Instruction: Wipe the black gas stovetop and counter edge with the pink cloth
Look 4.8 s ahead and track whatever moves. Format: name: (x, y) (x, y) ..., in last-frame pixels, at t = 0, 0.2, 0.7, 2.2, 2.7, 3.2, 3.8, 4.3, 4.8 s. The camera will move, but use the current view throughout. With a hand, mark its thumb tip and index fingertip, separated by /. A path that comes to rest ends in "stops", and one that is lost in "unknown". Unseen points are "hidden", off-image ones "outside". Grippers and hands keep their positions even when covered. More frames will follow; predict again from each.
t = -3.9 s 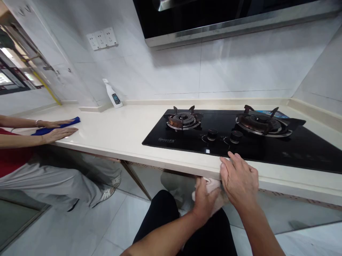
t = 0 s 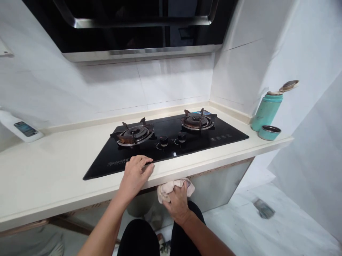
pink cloth: (175, 188) (180, 186) (250, 165) hidden (248, 167) (223, 174) (171, 192) (233, 172) hidden
right hand: (164, 196)/(163, 188) (176, 191)/(179, 188) (243, 161)/(255, 157) unknown

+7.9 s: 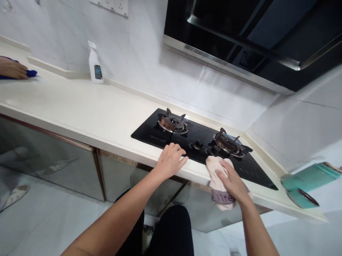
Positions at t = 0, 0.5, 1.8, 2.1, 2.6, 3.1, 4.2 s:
pink cloth: (220, 183) (222, 186) (201, 179) (249, 194) (242, 194) (173, 173) (165, 165)
left hand: (186, 156)/(184, 155) (185, 157)/(184, 155) (186, 157)/(184, 156) (186, 157)/(184, 156) (186, 157)/(185, 156) (180, 159)/(184, 155) (163, 158)/(168, 151)
right hand: (218, 170)/(218, 163) (224, 181)/(226, 173) (199, 182)/(205, 175) (252, 195)/(260, 188) (242, 179)/(245, 176) (167, 159)/(167, 155) (161, 164)/(162, 152)

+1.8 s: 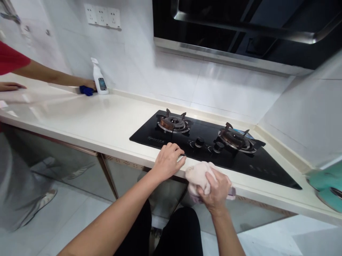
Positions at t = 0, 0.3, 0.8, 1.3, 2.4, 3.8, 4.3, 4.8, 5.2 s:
pink cloth: (203, 179) (263, 195) (255, 194) (171, 173) (162, 166) (226, 175) (193, 172) (117, 153) (140, 161)
left hand: (184, 156)/(183, 155) (185, 156)/(183, 155) (185, 157)/(184, 155) (174, 159)/(179, 154) (159, 159)/(164, 151) (245, 195)/(239, 188) (195, 182)/(197, 172) (112, 151)/(116, 145) (139, 156)/(143, 153)
right hand: (201, 182)/(207, 174) (266, 195)/(277, 186) (252, 177)/(258, 174) (164, 159)/(165, 156) (158, 165)/(159, 152) unknown

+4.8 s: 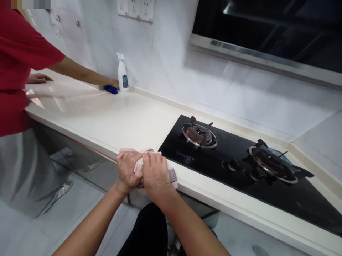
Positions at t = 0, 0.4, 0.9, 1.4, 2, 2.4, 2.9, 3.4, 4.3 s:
pink cloth: (145, 166) (172, 180) (225, 190) (210, 176) (204, 173) (176, 158) (156, 141) (151, 133) (141, 149)
left hand: (141, 164)/(145, 156) (172, 176)/(174, 170) (234, 178)/(233, 170) (215, 164)/(212, 156) (205, 174)/(202, 160) (172, 158)/(170, 145) (149, 140)/(151, 133) (144, 132)/(146, 130) (156, 151)/(149, 140)
right hand: (145, 164)/(144, 157) (173, 179)/(171, 172) (226, 183)/(227, 167) (209, 166)/(210, 155) (198, 164)/(200, 151) (168, 151)/(173, 139) (149, 137)/(153, 128) (145, 129)/(150, 123) (164, 145)/(162, 141)

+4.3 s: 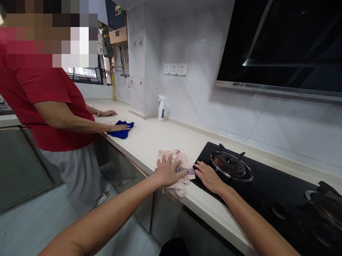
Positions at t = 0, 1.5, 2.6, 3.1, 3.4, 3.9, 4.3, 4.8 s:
pink cloth: (174, 169) (170, 157) (195, 141) (184, 157) (174, 167) (197, 190) (287, 251) (311, 251)
left hand: (188, 173)/(181, 162) (171, 158)/(174, 153) (202, 143)/(199, 139) (186, 161)/(188, 155) (174, 171)/(179, 164) (207, 210)/(208, 190) outside outside
right hand: (195, 169)/(192, 165) (194, 175)/(193, 168) (193, 172)/(193, 164) (193, 172)/(193, 164) (193, 171)/(192, 164) (220, 175)/(211, 177) (318, 242)/(291, 233) outside/(295, 241)

